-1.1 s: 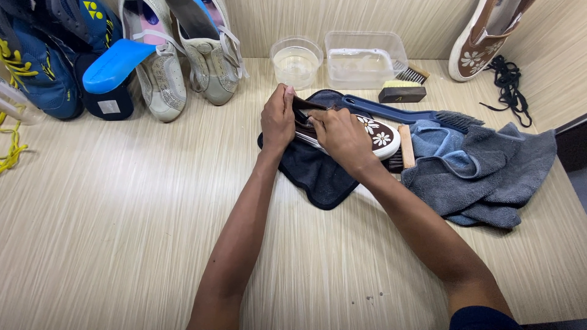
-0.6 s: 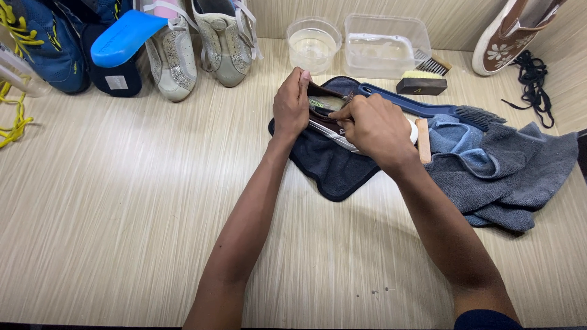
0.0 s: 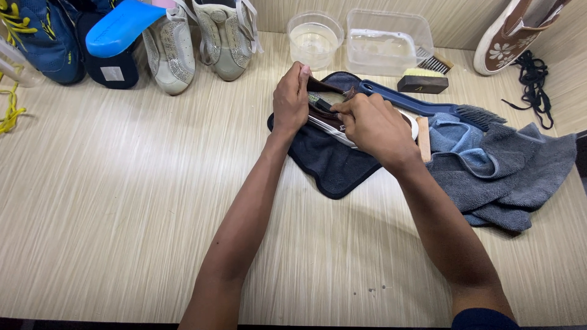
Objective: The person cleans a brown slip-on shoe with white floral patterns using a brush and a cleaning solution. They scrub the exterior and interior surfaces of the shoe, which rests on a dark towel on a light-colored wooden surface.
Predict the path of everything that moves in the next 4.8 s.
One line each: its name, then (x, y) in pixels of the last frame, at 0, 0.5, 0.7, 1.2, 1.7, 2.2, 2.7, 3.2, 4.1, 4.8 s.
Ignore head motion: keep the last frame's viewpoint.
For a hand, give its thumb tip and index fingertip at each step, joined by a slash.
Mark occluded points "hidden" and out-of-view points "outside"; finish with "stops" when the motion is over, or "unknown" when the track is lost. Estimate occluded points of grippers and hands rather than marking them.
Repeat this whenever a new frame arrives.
small dark scrubbing brush: (327, 106) (320, 100) (320, 96) (323, 103) (317, 102) (314, 98) (320, 101) (318, 100) (315, 99) (315, 105)
right hand: (342, 115)/(333, 109) (336, 109)/(325, 107) (332, 102)/(319, 99) (342, 108)/(331, 105) (334, 110)/(321, 109) (328, 115)/(315, 97) (340, 110)/(329, 111) (341, 114)/(323, 104) (333, 113)/(320, 103) (335, 116)/(322, 112)

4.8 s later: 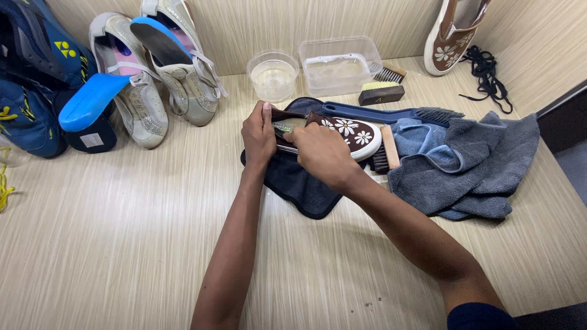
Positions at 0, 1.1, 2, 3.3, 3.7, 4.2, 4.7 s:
right hand: (303, 141)/(291, 139) (298, 140)/(288, 137) (297, 143)/(279, 134) (290, 143)/(281, 142) (290, 142)/(285, 150) (296, 135)/(284, 133) (300, 149)/(284, 140)

